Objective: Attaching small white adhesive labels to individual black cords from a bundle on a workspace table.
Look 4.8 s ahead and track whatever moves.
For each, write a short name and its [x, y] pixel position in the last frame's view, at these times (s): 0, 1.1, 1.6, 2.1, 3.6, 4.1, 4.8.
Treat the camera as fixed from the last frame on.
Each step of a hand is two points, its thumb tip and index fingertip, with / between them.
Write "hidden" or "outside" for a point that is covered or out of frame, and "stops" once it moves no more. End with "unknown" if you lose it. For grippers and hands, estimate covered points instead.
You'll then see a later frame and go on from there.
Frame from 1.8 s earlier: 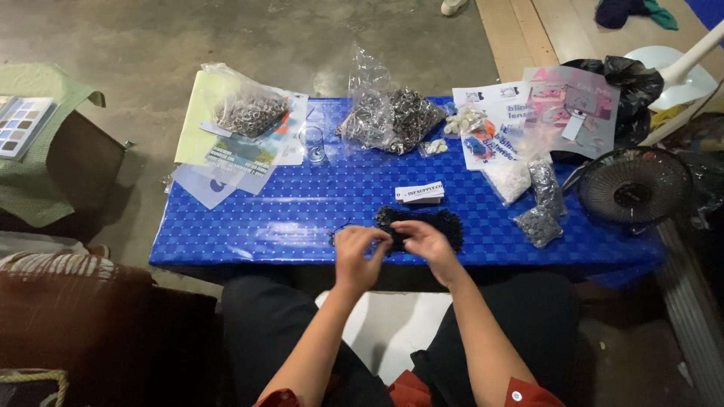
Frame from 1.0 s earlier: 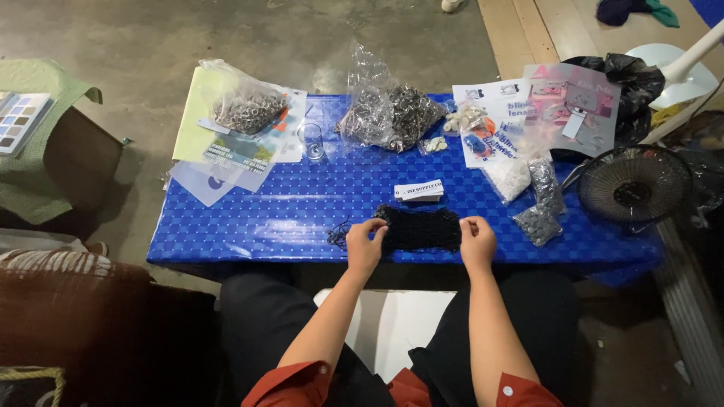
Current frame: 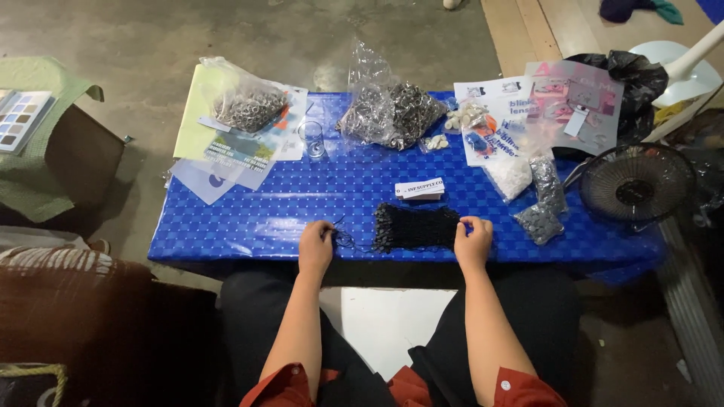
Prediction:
small tangle of black cords: [337, 235] [328, 215] [322, 223] stops
thin black cord: hidden [322, 203] [369, 216] [393, 239] [417, 227] [423, 214] hidden
left hand: [329, 234]/[332, 230] [312, 193]/[321, 185] [346, 204]/[355, 202] [387, 237]/[393, 230] [426, 235]/[421, 229] [390, 218]/[389, 214] [360, 221]/[364, 212]
right hand: [459, 226]/[461, 224] [462, 227]/[461, 224] [421, 225]/[416, 220] [397, 241]/[395, 243] [424, 225]/[426, 212] [463, 216]/[467, 210] [450, 222]/[457, 209]

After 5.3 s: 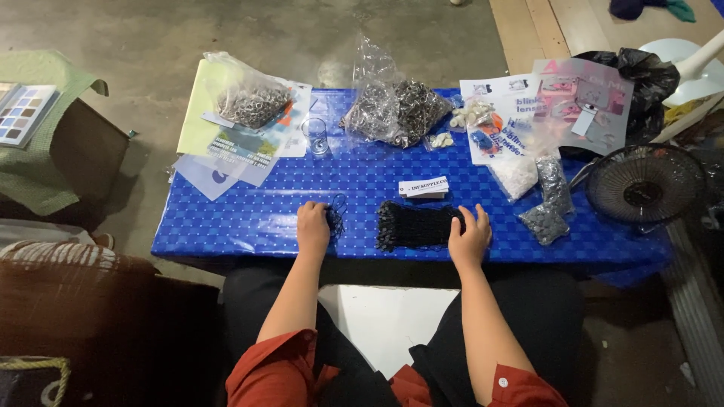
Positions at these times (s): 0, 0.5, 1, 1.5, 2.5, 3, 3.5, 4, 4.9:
thin black cord: hidden [380, 216] [389, 226] [411, 213] hidden hidden hidden hidden hidden
thin black cord: hidden hidden hidden hidden hidden [342, 219] [396, 226] [399, 222] [423, 225]
left hand: [322, 213]/[326, 209] [374, 223]/[378, 215] [375, 227]/[379, 216] [368, 219]/[371, 211] [315, 224]/[320, 212] [336, 220]/[337, 215] [392, 225]/[397, 219] [388, 216]/[384, 214] [386, 233]/[385, 231]
right hand: [456, 219]/[460, 208] [416, 223]/[410, 218] [401, 233]/[398, 237] [454, 220]/[450, 220] [465, 221]/[468, 221] [464, 222]/[462, 219] [389, 239]/[383, 230] [414, 224]/[410, 232] [461, 224]/[467, 229]

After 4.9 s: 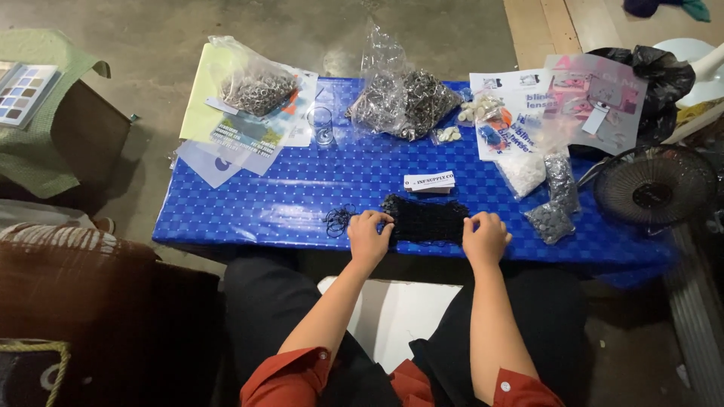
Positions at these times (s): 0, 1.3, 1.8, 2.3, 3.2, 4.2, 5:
small tangle of black cords: [337, 222] [337, 222] [337, 222] [337, 222] [345, 218] [358, 225] [349, 226]
thin black cord: hidden [400, 227] [413, 206] [426, 209] hidden hidden hidden
thin black cord: hidden hidden hidden hidden hidden [386, 235] [417, 225]
left hand: [391, 226]/[390, 224] [398, 230]/[403, 225] [375, 208]/[378, 204] [390, 216]/[390, 212] [347, 217]/[346, 214] [379, 236]/[386, 233] [349, 238]/[350, 210]
right hand: [467, 220]/[473, 225] [395, 237]/[389, 234] [451, 209]/[448, 211] [462, 216]/[462, 214] [469, 216]/[466, 213] [389, 237]/[389, 232] [420, 215]/[415, 216]

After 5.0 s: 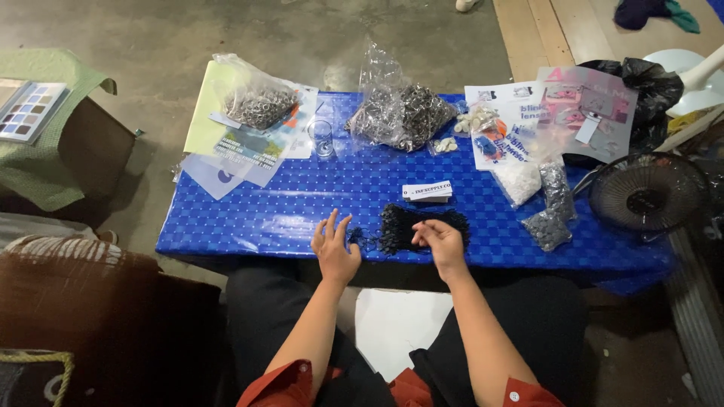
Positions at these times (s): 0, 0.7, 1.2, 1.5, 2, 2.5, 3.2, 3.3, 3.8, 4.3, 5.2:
thin black cord: [416, 234] [397, 246] [408, 235] [423, 234] [424, 241] hidden hidden hidden hidden hidden hidden
thin black cord: hidden hidden hidden hidden hidden hidden [393, 240] [398, 241] [424, 220] hidden hidden
left hand: [350, 248]/[350, 221] [397, 249]/[396, 246] [380, 238]/[380, 237] [384, 237]/[385, 237] [384, 240]/[384, 238] [364, 240]/[365, 234] [391, 241]/[390, 238] [391, 244]/[394, 238] [385, 222]/[387, 221] [378, 227]/[382, 222] [367, 234]/[369, 227]
right hand: [419, 225]/[414, 225] [399, 249]/[391, 249] [438, 235]/[434, 234] [462, 234]/[459, 235] [463, 246]/[467, 246] [465, 239]/[471, 234] [401, 245]/[398, 219] [390, 248]/[385, 230] [461, 224]/[460, 222] [464, 227]/[466, 223] [438, 227]/[431, 223]

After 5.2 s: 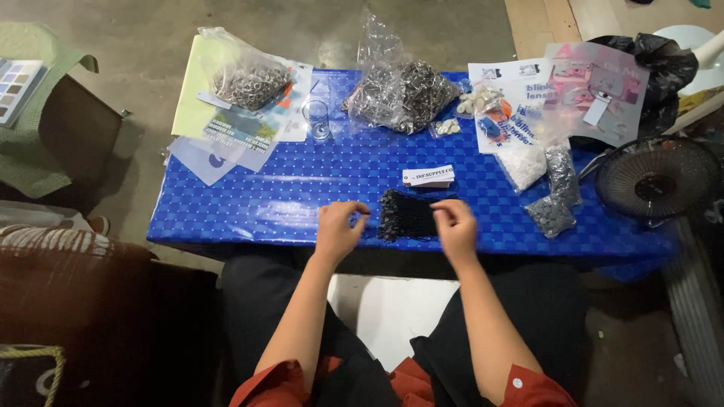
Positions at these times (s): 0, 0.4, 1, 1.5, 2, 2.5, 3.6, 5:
small tangle of black cords: hidden hidden hidden hidden [356, 220] [381, 229] [389, 232] [377, 211]
thin black cord: [368, 214] [391, 218] [424, 203] hidden hidden hidden hidden hidden
thin black cord: hidden hidden hidden hidden [359, 213] [391, 221] [416, 213] [410, 200]
left hand: [366, 219]/[368, 212] [379, 219]/[379, 214] [383, 207]/[382, 201] [373, 212]/[374, 204] [357, 213]/[354, 210] [390, 219]/[389, 214] [397, 219]/[399, 221] [372, 193]/[374, 193]
right hand: [439, 211]/[433, 208] [400, 224]/[401, 220] [464, 209]/[466, 207] [470, 209]/[472, 205] [467, 208]/[465, 204] [386, 233]/[388, 219] [440, 206]/[437, 202] [443, 206]/[441, 199]

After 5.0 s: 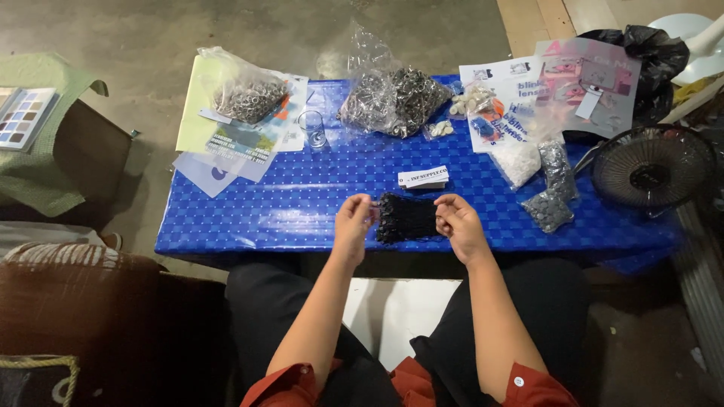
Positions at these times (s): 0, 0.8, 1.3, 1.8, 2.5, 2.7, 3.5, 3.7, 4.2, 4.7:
small tangle of black cords: [372, 216] [336, 222] stops
thin black cord: [405, 203] [432, 210] [413, 217] [431, 204] hidden hidden hidden hidden hidden hidden
thin black cord: hidden hidden hidden hidden hidden [382, 246] [387, 233] [394, 232] [422, 213] [428, 212]
left hand: [368, 199]/[370, 199] [330, 205]/[328, 197] [415, 221]/[413, 215] [390, 206]/[390, 201] [380, 236]/[376, 232] [384, 255]/[379, 249] [390, 237]/[388, 233] [388, 237]/[389, 233] [385, 221]/[389, 218] [391, 218]/[392, 213]
right hand: [437, 208]/[435, 201] [443, 209]/[444, 200] [415, 217]/[423, 204] [476, 202]/[484, 201] [467, 210]/[471, 203] [466, 211]/[469, 204] [388, 238]/[387, 224] [399, 229]/[400, 226] [459, 207]/[467, 202] [462, 214]/[464, 211]

